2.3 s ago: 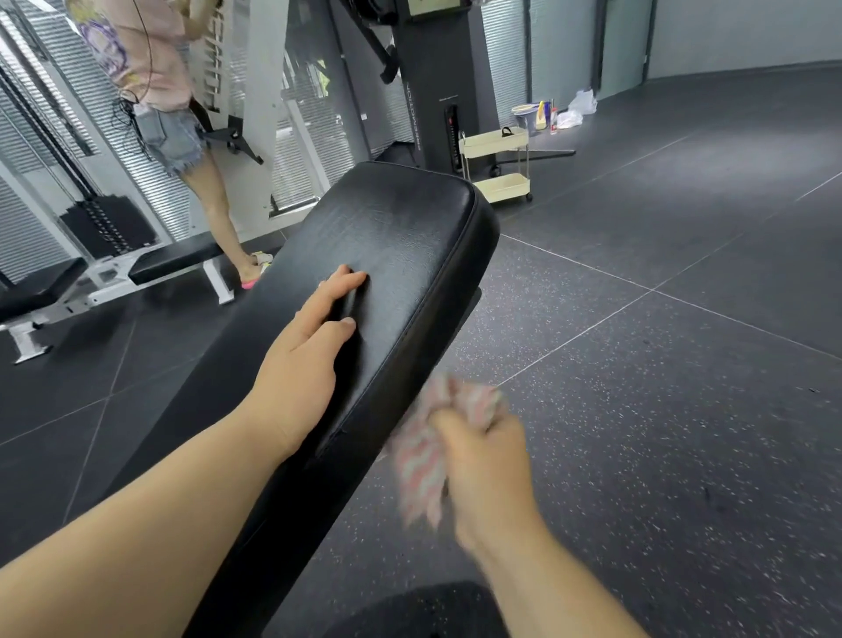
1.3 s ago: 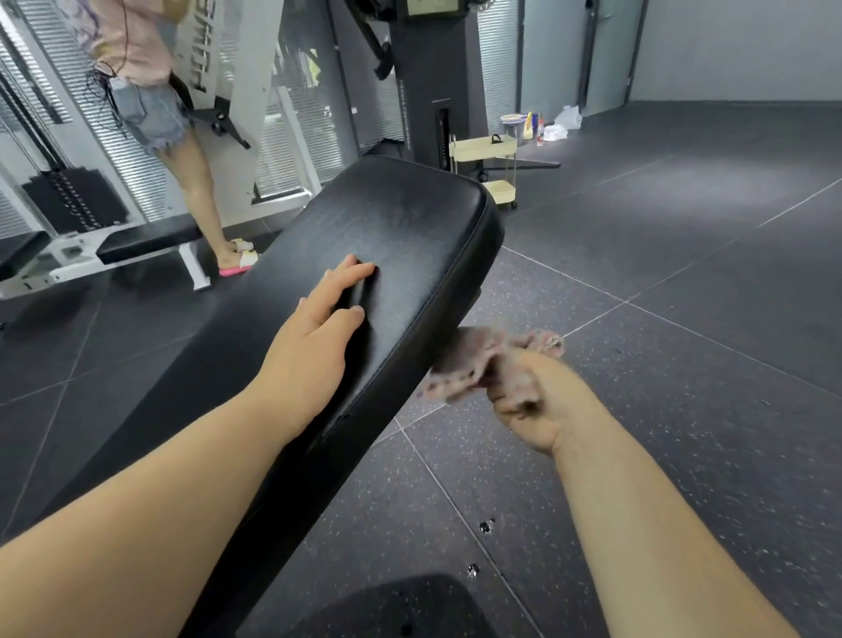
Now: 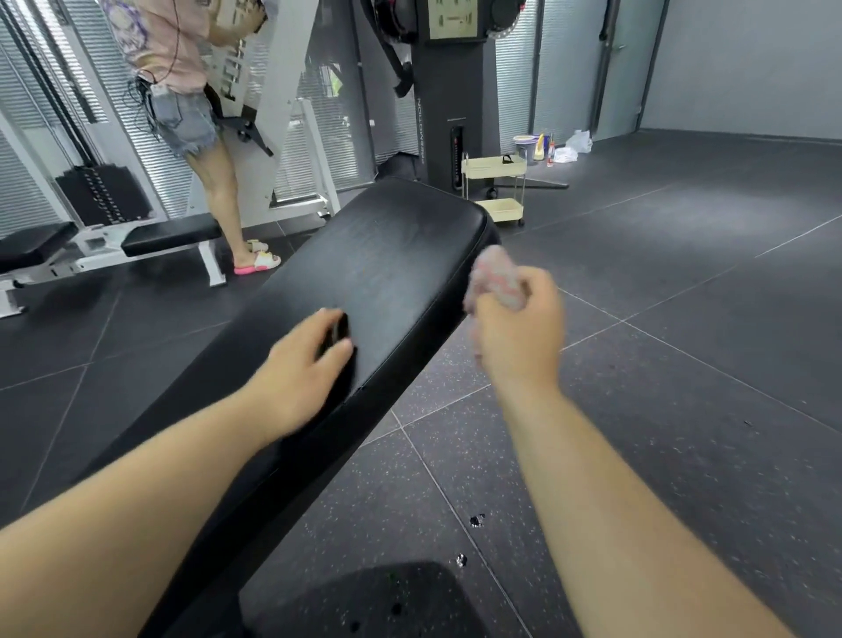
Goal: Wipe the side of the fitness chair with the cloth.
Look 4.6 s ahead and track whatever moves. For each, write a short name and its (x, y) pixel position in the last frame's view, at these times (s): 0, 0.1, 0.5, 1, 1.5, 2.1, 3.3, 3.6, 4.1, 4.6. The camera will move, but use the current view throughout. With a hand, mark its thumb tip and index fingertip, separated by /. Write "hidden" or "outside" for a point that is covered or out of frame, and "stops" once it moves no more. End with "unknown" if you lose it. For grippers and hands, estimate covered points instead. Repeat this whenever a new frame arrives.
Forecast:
pink and white striped cloth: (493, 280) (460, 302) (458, 323) (401, 322) (455, 340) (382, 348) (480, 348) (448, 355) (417, 397) (337, 504)
left hand: (344, 339)/(346, 308) (340, 354)/(340, 316) (322, 352)/(343, 315) (297, 378)/(321, 332) (306, 370)/(332, 332) (298, 379)/(327, 344) (322, 355)/(336, 325) (322, 357)/(335, 326) (322, 357)/(336, 325) (314, 368)/(329, 332)
right hand: (485, 300)/(493, 281) (441, 334)/(446, 304) (456, 351)/(464, 307) (416, 346)/(401, 306) (451, 384)/(459, 327) (387, 401)/(376, 341) (472, 346)/(472, 337) (460, 312)/(430, 334) (426, 375)/(422, 343) (353, 514)/(331, 479)

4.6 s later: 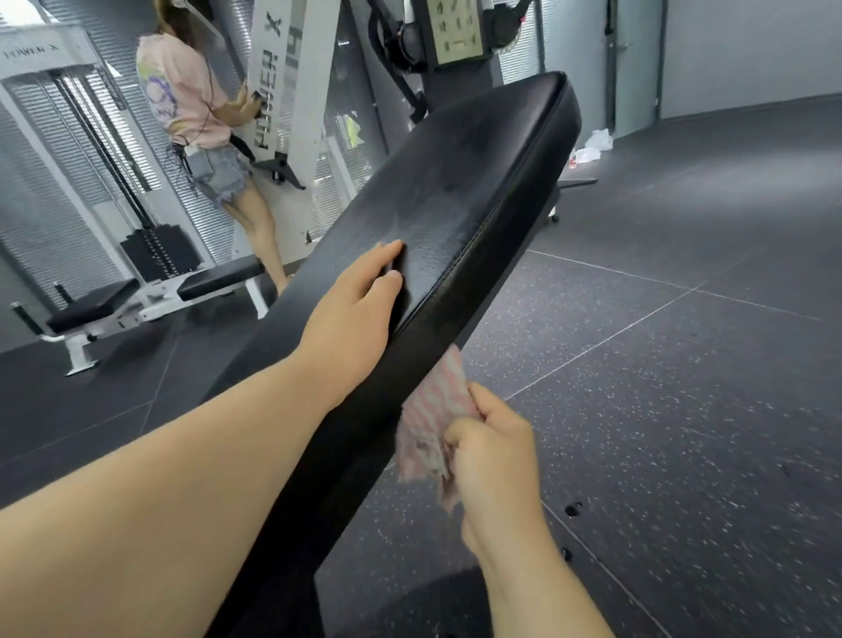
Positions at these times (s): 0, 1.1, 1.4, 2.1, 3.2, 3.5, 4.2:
pink and white striped cloth: (433, 424) (364, 398) (394, 384) (495, 326) (451, 373) (314, 468) (286, 518)
left hand: (388, 267)/(398, 231) (323, 343)/(360, 291) (284, 400)/(316, 341) (297, 352)/(323, 346) (287, 405)/(309, 359) (254, 442)/(288, 396) (249, 460)/(276, 405)
right hand: (454, 438)/(422, 392) (367, 459)/(361, 396) (439, 415)/(432, 339) (500, 324)/(527, 284) (450, 403)/(457, 350) (320, 510)/(300, 463) (286, 549)/(258, 512)

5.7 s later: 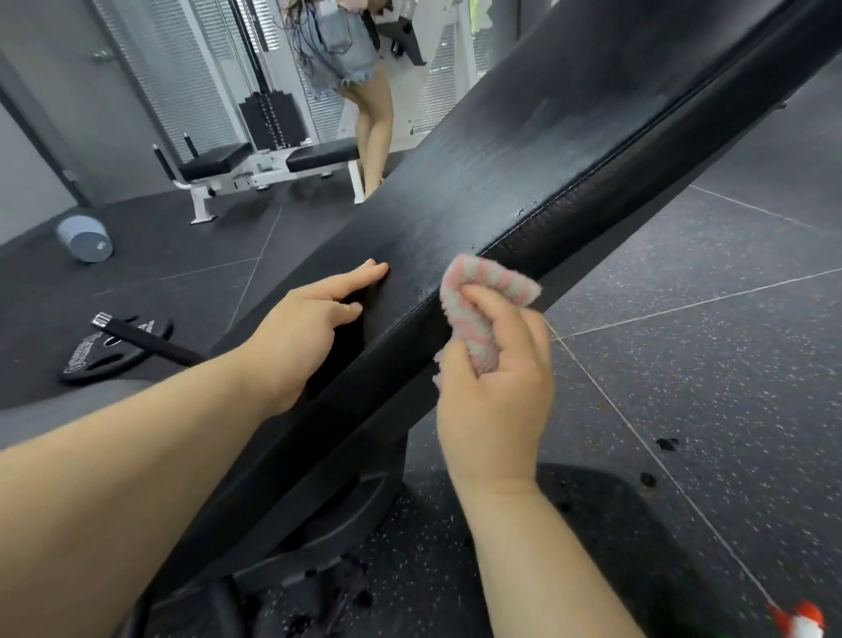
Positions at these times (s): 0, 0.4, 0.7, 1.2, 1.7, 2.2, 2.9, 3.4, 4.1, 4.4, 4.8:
pink and white striped cloth: (479, 303) (522, 341) (427, 329) (558, 285) (543, 302) (444, 334) (389, 361) (438, 378) (351, 455) (285, 473) (351, 443)
left hand: (355, 311)/(393, 263) (355, 311)/(385, 263) (356, 314)/(387, 264) (355, 309)/(387, 259) (352, 311)/(387, 262) (349, 329)/(383, 276) (272, 394)/(303, 359) (252, 404)/(279, 372) (244, 415)/(269, 382) (218, 439)/(245, 405) (219, 446)/(242, 411)
right hand: (461, 344)/(462, 278) (507, 353)/(518, 311) (420, 366)/(409, 322) (580, 250)/(573, 238) (517, 324)/(544, 277) (444, 366)/(438, 324) (390, 384)/(381, 339) (423, 406)/(422, 361) (351, 477)/(339, 458) (288, 491)/(269, 472) (353, 458)/(347, 433)

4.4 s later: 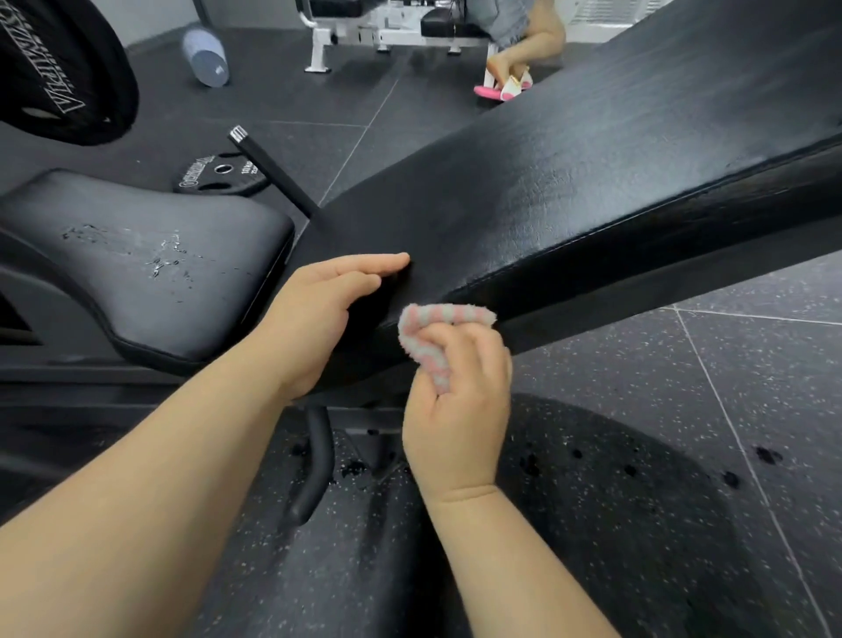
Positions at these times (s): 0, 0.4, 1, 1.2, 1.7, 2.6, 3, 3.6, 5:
pink and white striped cloth: (435, 337) (527, 330) (496, 366) (473, 334) (446, 373) (418, 357) (341, 453) (393, 321) (369, 361)
left hand: (374, 280)/(411, 255) (372, 287)/(405, 260) (369, 290)/(402, 264) (370, 288)/(403, 263) (375, 281)/(408, 259) (357, 316)/(375, 303) (287, 391)/(326, 359) (396, 345)/(420, 330) (359, 383)/(371, 381)
right hand: (435, 355)/(420, 330) (523, 346)/(527, 318) (489, 383)/(487, 355) (464, 341)/(464, 306) (454, 392)/(447, 356) (412, 380)/(408, 341) (343, 438)/(342, 415) (418, 396)/(420, 366) (431, 405)/(405, 361)

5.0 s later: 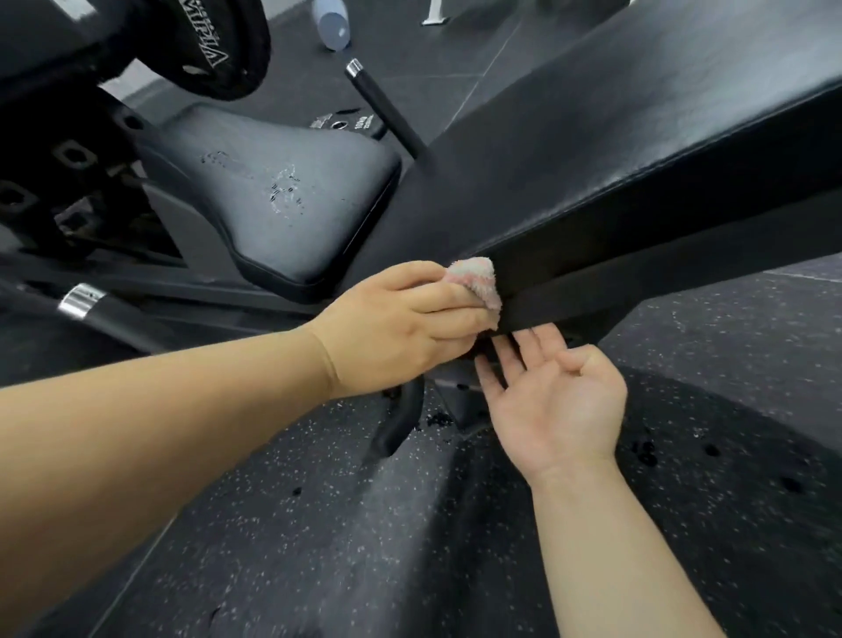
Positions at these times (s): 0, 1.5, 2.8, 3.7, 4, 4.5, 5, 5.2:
pink and white striped cloth: (475, 289) (448, 324) (312, 322) (332, 293) (326, 308) (321, 309) (306, 322) (327, 310)
left hand: (461, 311)/(474, 314) (447, 333)/(448, 352) (321, 315)/(315, 314) (336, 277)/(352, 285) (328, 304)/(333, 315) (338, 303)/(330, 307) (318, 314)/(321, 311) (338, 314)/(338, 306)
right hand: (543, 349)/(516, 297) (472, 193)/(461, 203) (385, 235)/(414, 234) (375, 242)/(399, 241) (375, 241)/(404, 243) (377, 238)/(402, 242) (374, 232)/(402, 238) (373, 231)/(399, 237)

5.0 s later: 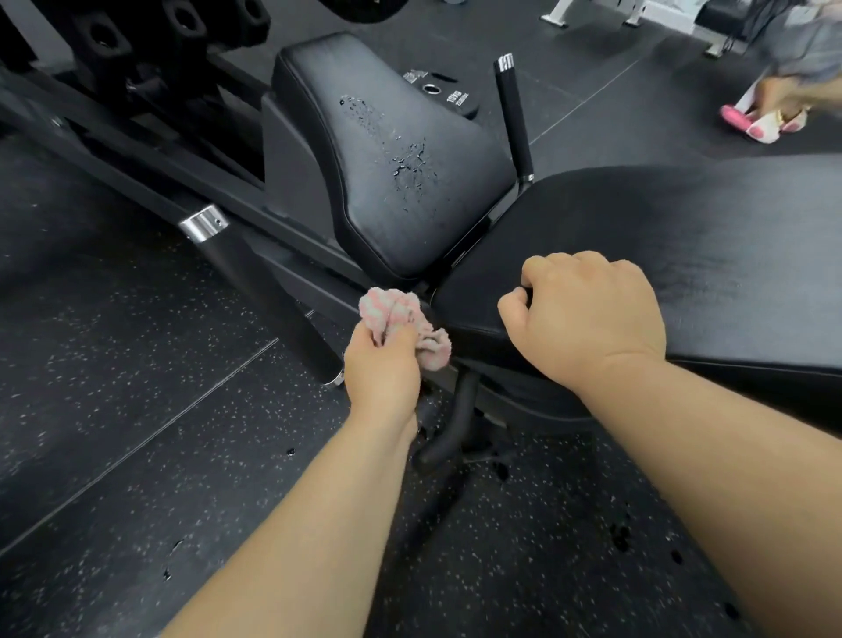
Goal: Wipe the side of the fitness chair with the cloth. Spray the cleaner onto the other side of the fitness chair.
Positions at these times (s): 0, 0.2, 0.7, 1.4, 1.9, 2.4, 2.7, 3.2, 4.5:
pink and white striped cloth: (401, 324) (421, 316) (411, 347) (452, 352) (603, 401) (697, 408) (603, 409) outside hidden
left hand: (416, 321)/(420, 319) (429, 324)/(434, 318) (431, 361)/(424, 349) (464, 353)/(450, 343) (597, 413)/(594, 404) (668, 419)/(688, 429) (573, 430)/(597, 396) outside unknown
right hand: (519, 276)/(535, 288) (520, 275)/(534, 287) (523, 284)/(535, 291) (540, 279)/(539, 287) (729, 296)/(705, 299) (795, 340)/(715, 320) outside outside unknown

